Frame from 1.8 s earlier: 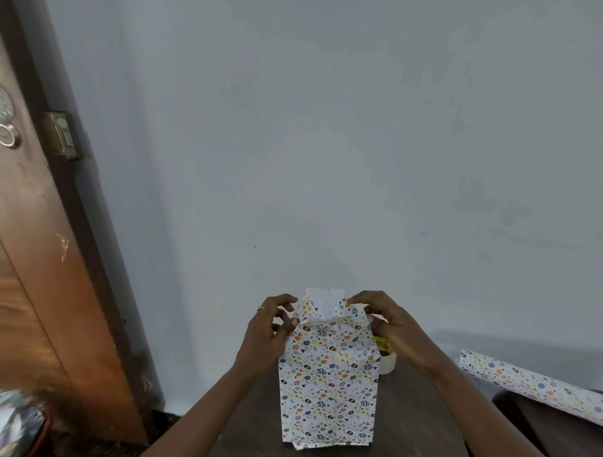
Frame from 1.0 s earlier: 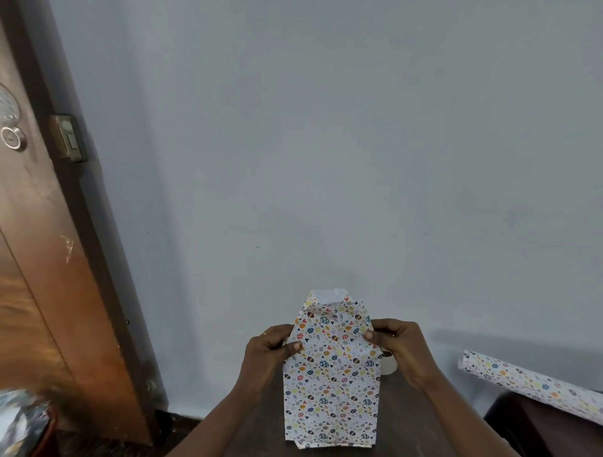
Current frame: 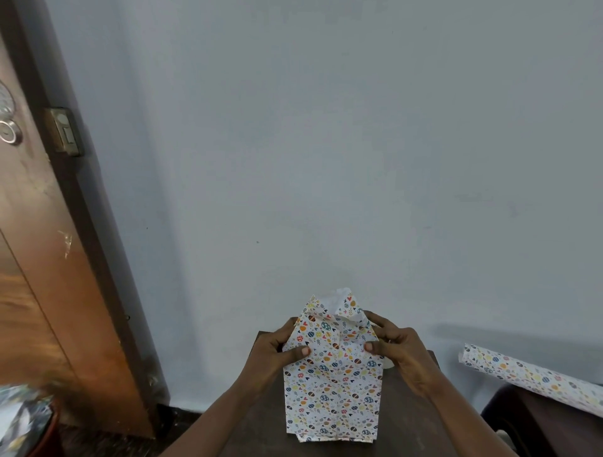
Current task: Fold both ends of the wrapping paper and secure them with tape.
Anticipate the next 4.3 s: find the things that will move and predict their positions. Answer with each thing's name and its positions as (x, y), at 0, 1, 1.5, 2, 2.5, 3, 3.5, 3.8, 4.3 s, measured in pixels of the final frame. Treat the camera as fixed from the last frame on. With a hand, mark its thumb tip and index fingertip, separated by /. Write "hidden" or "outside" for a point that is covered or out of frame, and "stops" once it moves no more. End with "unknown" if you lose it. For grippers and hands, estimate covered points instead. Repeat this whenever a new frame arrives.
left hand: (313, 346)/(315, 326) (319, 327)/(321, 318) (303, 317)/(314, 305) (316, 318)/(318, 310) (317, 321)/(320, 316) (307, 326)/(319, 316) (303, 322)/(318, 318) (302, 317)/(317, 320) (315, 324)/(316, 305)
right hand: (370, 354)/(357, 337) (354, 322)/(351, 288) (357, 318)/(350, 308) (358, 321)/(356, 322) (345, 320)/(341, 308) (344, 325)/(336, 304) (357, 321)/(345, 312) (358, 322)/(341, 311) (348, 325)/(345, 308)

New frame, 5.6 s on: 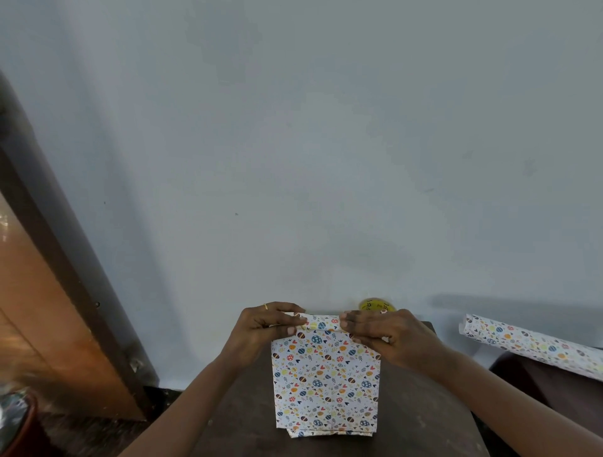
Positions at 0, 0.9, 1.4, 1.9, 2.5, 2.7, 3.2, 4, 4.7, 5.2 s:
box wrapped in patterned paper: (326, 376) (326, 389) stops
left hand: (294, 330)/(303, 319) (276, 331)/(285, 324) (277, 320)/(292, 316) (304, 329)/(307, 323) (302, 317)/(307, 318) (308, 317)/(305, 312) (303, 331)/(310, 321) (294, 338)/(313, 315) (307, 327)/(315, 315) (310, 349)/(314, 329)
right hand: (353, 335)/(342, 316) (359, 351)/(348, 335) (355, 350)/(346, 335) (354, 346)/(345, 334) (352, 345)/(344, 334) (353, 341)/(342, 331) (352, 340)/(343, 330) (355, 342)/(343, 329) (356, 339)/(347, 326) (343, 357)/(343, 334)

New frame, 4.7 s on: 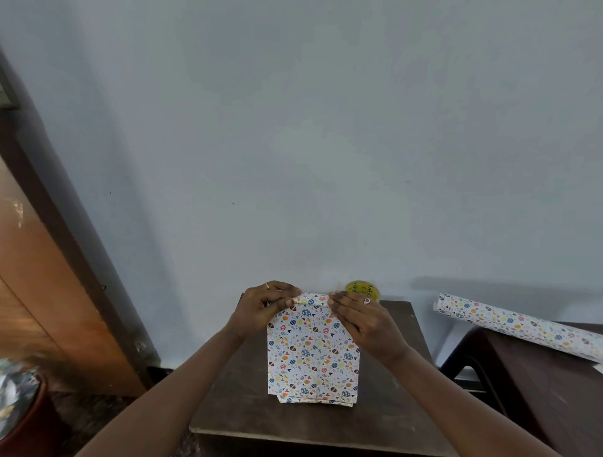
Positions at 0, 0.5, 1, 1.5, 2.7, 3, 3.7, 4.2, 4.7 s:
box wrapped in patterned paper: (313, 350) (313, 353) (290, 352) (299, 376) (312, 387) stops
clear tape roll with yellow core: (362, 294) (362, 294) (362, 294) (360, 292) (367, 308) (365, 306) stops
left hand: (296, 299)/(303, 289) (298, 317)/(302, 301) (283, 301)/(289, 295) (283, 324)/(287, 318) (294, 331)/(297, 327) (293, 331)/(297, 327) (294, 330)/(298, 326) (296, 344)/(302, 338) (285, 325)/(290, 329)
right hand: (338, 309)/(331, 299) (327, 324)/(327, 305) (376, 291)/(374, 285) (353, 300)/(351, 295) (373, 330)/(378, 308) (360, 322)/(363, 312) (369, 350)/(366, 333) (309, 317)/(311, 315) (299, 321)/(299, 323)

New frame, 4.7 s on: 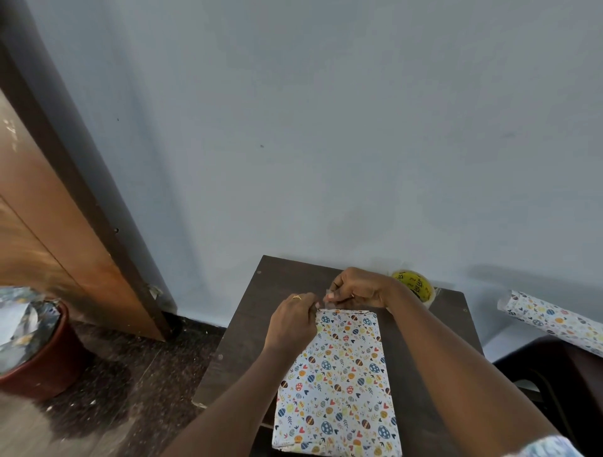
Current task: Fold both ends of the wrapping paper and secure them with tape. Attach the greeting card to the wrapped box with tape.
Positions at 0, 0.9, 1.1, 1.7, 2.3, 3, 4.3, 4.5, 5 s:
box wrapped in patterned paper: (337, 379) (338, 379) (339, 379) (338, 380) (335, 380) (332, 382) (339, 329) (341, 351) (348, 352)
left hand: (310, 301)/(315, 306) (337, 317)/(319, 295) (337, 316)/(324, 294) (337, 315)/(331, 296) (348, 329)/(327, 303) (345, 331)/(329, 306) (251, 302)/(269, 324) (299, 341)/(295, 348) (315, 338)/(313, 303)
right hand: (328, 299)/(327, 302) (329, 308)/(332, 310) (329, 308)/(330, 310) (333, 304)/(332, 299) (345, 294)/(335, 299) (341, 313)/(338, 312) (334, 369)/(330, 341) (343, 383)/(336, 372) (330, 365)/(328, 349)

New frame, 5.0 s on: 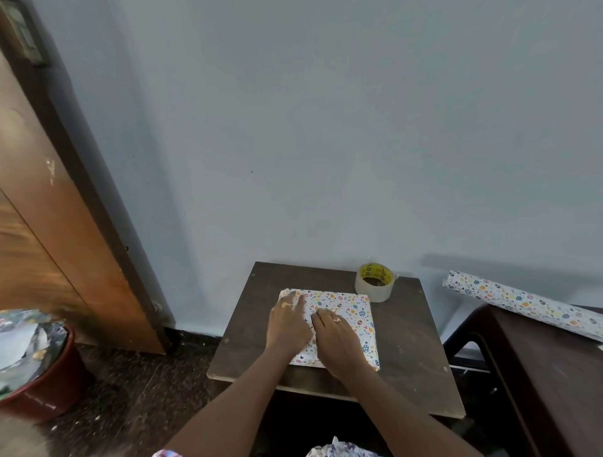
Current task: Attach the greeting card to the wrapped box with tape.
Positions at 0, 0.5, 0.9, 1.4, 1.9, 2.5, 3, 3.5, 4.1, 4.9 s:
box wrapped in patterned paper: (329, 326) (318, 324) (319, 325) (319, 325) (319, 325) (319, 325) (319, 325) (323, 327) (291, 313) (287, 309)
birthday greeting card: hidden outside outside outside outside outside (550, 358) (415, 330) (331, 310) (385, 337)
roll of patterned wrapping paper: (548, 312) (548, 312) (548, 312) (548, 312) (548, 312) (530, 322) (549, 329) (569, 328) stops
left hand: (302, 316)/(299, 291) (296, 306)/(279, 293) (464, 320)/(468, 303) (602, 353)/(593, 350) outside/(582, 326) (602, 383)/(561, 330) (505, 343)/(510, 338) (366, 311)/(346, 299) (271, 306)/(256, 313) (337, 280)/(351, 259)
right hand: (315, 335)/(313, 324) (335, 315)/(346, 297) (508, 344)/(503, 347) outside outside outside outside (421, 334)/(420, 333) (343, 312)/(340, 312) (404, 304)/(407, 305)

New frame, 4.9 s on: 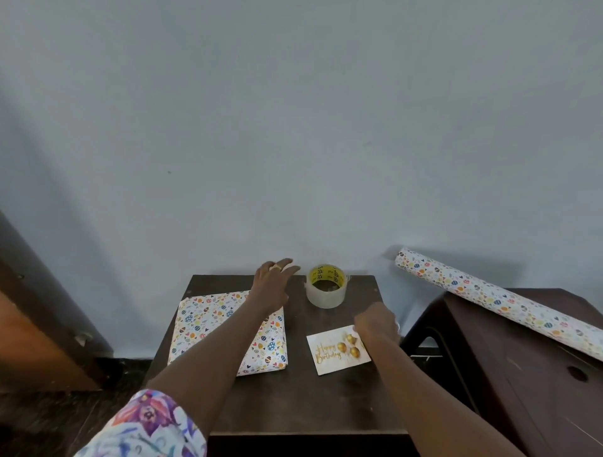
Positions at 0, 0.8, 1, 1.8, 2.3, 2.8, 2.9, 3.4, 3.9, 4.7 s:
piece of clear tape: hidden hidden hidden (321, 303) (331, 299) (325, 301) (325, 301) (331, 300) (336, 311) (336, 312)
left hand: (284, 289)/(299, 264) (308, 288)/(310, 289) (310, 289)/(313, 288) (313, 287)/(311, 281) (301, 284)/(301, 254) (332, 285)/(327, 300) (334, 287)/(331, 297) (323, 312)/(327, 297) (340, 291)/(337, 313) (330, 309)/(328, 310)
right hand: (357, 309)/(361, 309) (321, 306)/(323, 301) (320, 313)/(324, 302) (321, 316)/(321, 312) (331, 302)/(335, 302) (322, 303)/(324, 300) (320, 302)/(322, 302) (338, 306)/(341, 300) (344, 306)/(345, 302) (343, 304)/(345, 304)

